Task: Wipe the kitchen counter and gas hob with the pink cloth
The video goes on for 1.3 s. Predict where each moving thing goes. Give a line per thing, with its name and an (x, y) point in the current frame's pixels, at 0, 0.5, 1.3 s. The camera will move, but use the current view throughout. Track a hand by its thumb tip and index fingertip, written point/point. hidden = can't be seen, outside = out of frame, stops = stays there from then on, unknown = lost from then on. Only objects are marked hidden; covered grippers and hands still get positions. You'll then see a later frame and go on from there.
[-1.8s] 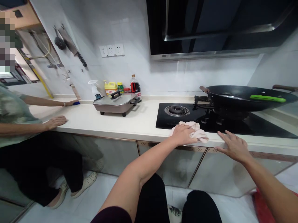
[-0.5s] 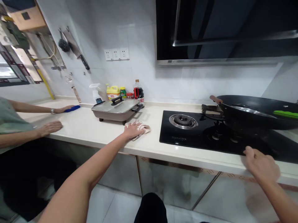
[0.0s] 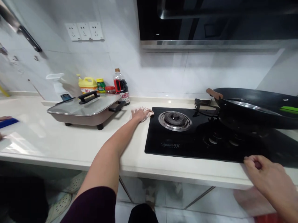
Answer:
pink cloth: (145, 113) (154, 117) (179, 127)

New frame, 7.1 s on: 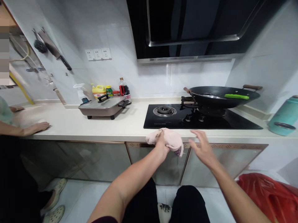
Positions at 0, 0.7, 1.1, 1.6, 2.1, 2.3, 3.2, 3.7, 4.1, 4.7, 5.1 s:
pink cloth: (148, 139) (170, 139) (156, 137) (191, 137) (240, 138) (238, 138) (195, 126) (193, 127) (195, 129) (176, 118) (163, 123)
right hand: (191, 140)/(189, 131) (163, 144)/(160, 130) (148, 139)/(142, 130) (186, 143)/(179, 129) (231, 144)/(232, 128) (230, 143)/(229, 128) (195, 116)/(204, 108) (196, 116)/(196, 117) (192, 119)/(197, 118) (175, 110)/(175, 108) (154, 121)/(156, 118)

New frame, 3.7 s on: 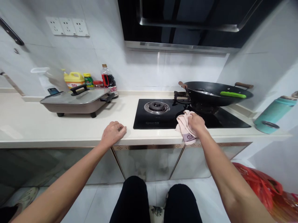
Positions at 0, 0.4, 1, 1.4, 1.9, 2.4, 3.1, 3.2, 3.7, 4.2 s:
pink cloth: (187, 126) (189, 129) (170, 116) (156, 122) (148, 132) (205, 133) (144, 134) (157, 134) (193, 135) (143, 137)
left hand: (125, 127)/(123, 131) (124, 127)/(123, 131) (123, 127)/(123, 131) (123, 126)/(123, 127) (120, 122)/(120, 126) (123, 123)/(122, 128) (118, 121)/(118, 128) (119, 121)/(118, 128) (121, 121)/(121, 128) (133, 130)/(131, 122)
right hand: (191, 115)/(190, 115) (187, 118)/(191, 116) (169, 108)/(169, 105) (145, 120)/(147, 116) (142, 137)/(143, 130) (194, 131)/(200, 127) (141, 146)/(134, 134) (155, 146)/(151, 133) (183, 142)/(183, 131) (135, 143)/(133, 130)

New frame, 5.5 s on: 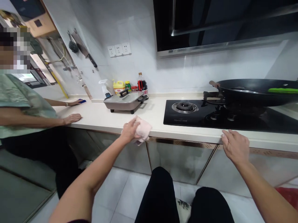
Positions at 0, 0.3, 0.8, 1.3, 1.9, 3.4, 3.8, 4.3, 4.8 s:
pink cloth: (140, 129) (137, 129) (156, 130) (156, 114) (177, 121) (176, 124) (170, 113) (187, 109) (204, 105)
left hand: (141, 137)/(141, 124) (140, 132)/(138, 122) (156, 124)/(157, 122) (158, 108)/(157, 109) (185, 120)/(185, 116) (180, 124)/(182, 119) (172, 108)/(171, 106) unknown
right hand: (222, 136)/(223, 131) (222, 136)/(223, 131) (223, 135)/(224, 133) (228, 131)/(226, 133) (228, 130)/(225, 132) (229, 130)/(226, 132) stops

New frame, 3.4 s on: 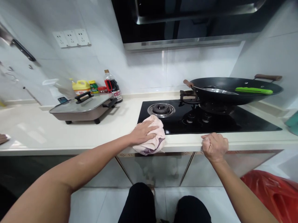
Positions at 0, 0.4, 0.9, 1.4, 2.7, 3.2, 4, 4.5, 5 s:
pink cloth: (151, 134) (145, 120) (165, 112) (181, 107) (170, 140) (163, 144) (166, 141) (234, 134) (214, 117)
left hand: (155, 135)/(158, 127) (148, 114)/(147, 110) unknown
right hand: (205, 137)/(203, 138) (206, 139)/(202, 138) (207, 139)/(200, 138) (207, 138)/(201, 137) (204, 137)/(203, 138) (159, 152)/(160, 131) (165, 148)/(164, 133) (232, 129)/(239, 127) (208, 111)/(212, 108)

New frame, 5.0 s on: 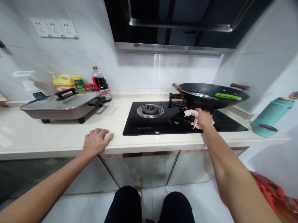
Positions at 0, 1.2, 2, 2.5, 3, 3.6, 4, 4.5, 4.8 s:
pink cloth: (197, 118) (189, 136) (198, 137) (204, 139) (133, 143) (186, 139) (196, 141) (137, 145) (128, 132)
right hand: (193, 113)/(196, 110) (192, 133)/(189, 126) unknown

